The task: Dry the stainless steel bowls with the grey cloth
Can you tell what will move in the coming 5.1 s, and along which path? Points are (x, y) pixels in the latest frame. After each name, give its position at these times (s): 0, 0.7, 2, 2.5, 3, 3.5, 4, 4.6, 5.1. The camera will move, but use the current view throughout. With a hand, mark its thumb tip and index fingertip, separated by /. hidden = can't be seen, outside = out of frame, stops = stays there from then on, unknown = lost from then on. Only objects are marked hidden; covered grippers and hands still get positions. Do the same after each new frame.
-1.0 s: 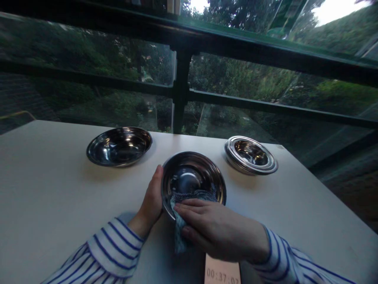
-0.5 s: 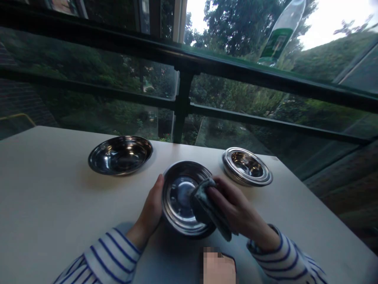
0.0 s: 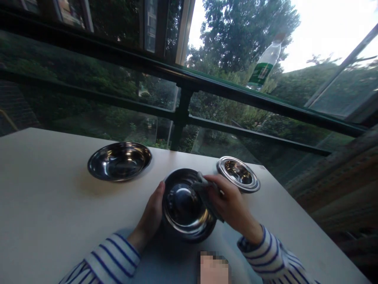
stainless steel bowl: (189, 205) hidden (193, 216) (194, 216) (195, 217) (194, 211) (193, 209) (193, 209) (193, 213)
grey cloth: (207, 196) (180, 205) (183, 207) (182, 205) (176, 218) (176, 213) (180, 202) (179, 201) (174, 210)
right hand: (207, 188)/(200, 180) (183, 212)/(174, 208) (183, 207)/(180, 205) (183, 206)/(179, 204) (180, 220)/(176, 222) (179, 217)/(177, 220) (183, 200)/(179, 201) (182, 201)/(178, 202) (178, 211)/(174, 212)

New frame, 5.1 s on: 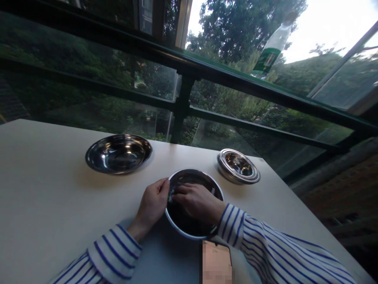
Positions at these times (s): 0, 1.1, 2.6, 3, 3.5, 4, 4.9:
stainless steel bowl: (195, 204) (197, 203) (197, 203) (196, 200) (196, 202) (196, 198) (194, 194)
grey cloth: (176, 201) (177, 205) (188, 206) (180, 194) (179, 197) (179, 198) (179, 187)
right hand: (180, 202)/(176, 203) (182, 208)/(177, 209) (192, 205)/(184, 208) (185, 195)/(177, 197) (183, 200)/(176, 202) (183, 199)/(178, 201) (182, 187)/(180, 187)

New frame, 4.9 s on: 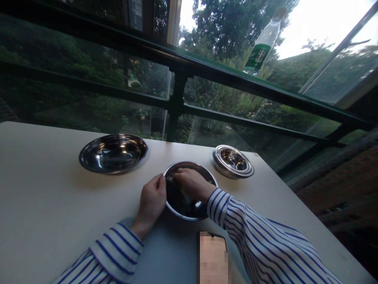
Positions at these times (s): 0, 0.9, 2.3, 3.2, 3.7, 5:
stainless steel bowl: (190, 190) (190, 191) (190, 191) (192, 197) (194, 198) (189, 193)
grey cloth: (176, 185) (177, 184) (195, 193) (175, 199) (195, 214) (182, 182)
right hand: (179, 184)/(177, 184) (178, 181)/(175, 181) (196, 185)/(198, 189) (178, 199)/(171, 201) (200, 211)/(191, 218) (183, 182)/(178, 185)

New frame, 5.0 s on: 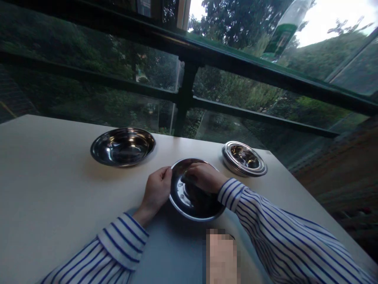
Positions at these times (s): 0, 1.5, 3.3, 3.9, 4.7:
grey cloth: (190, 178) (189, 185) hidden (185, 195) (182, 197)
right hand: (191, 178)/(186, 180) (192, 189)/(186, 189) unknown

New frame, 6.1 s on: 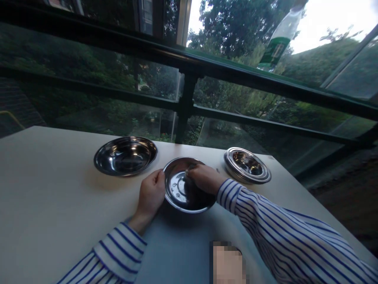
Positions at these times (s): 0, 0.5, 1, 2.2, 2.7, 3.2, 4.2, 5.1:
stainless steel bowl: (190, 185) (191, 188) (192, 189) (190, 187) (190, 187) (191, 189) (193, 190) (193, 193)
grey cloth: (192, 173) (178, 188) (187, 190) (184, 204) (174, 183) (185, 202) (181, 199) (175, 188)
right hand: (188, 181)/(189, 180) (182, 188)/(177, 192) (188, 192)/(186, 196) (186, 205)/(181, 209) (176, 181)/(171, 182) (193, 203)/(187, 204) (185, 199)/(179, 202) (175, 188)/(170, 187)

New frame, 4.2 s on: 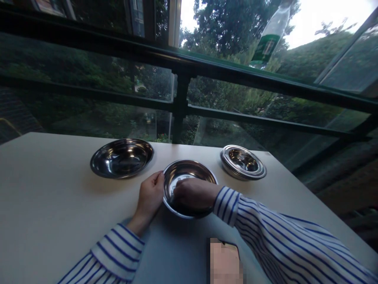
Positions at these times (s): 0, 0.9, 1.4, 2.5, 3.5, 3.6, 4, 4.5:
grey cloth: (179, 198) (173, 187) (199, 194) (185, 172) (194, 192) (192, 198) (179, 175) (170, 190)
right hand: (183, 198)/(177, 201) (173, 188)/(168, 186) (206, 196)/(200, 200) (181, 177)/(178, 176) (198, 188)/(194, 191) (196, 198)/(191, 203) (175, 176)/(173, 171) (164, 185)/(162, 182)

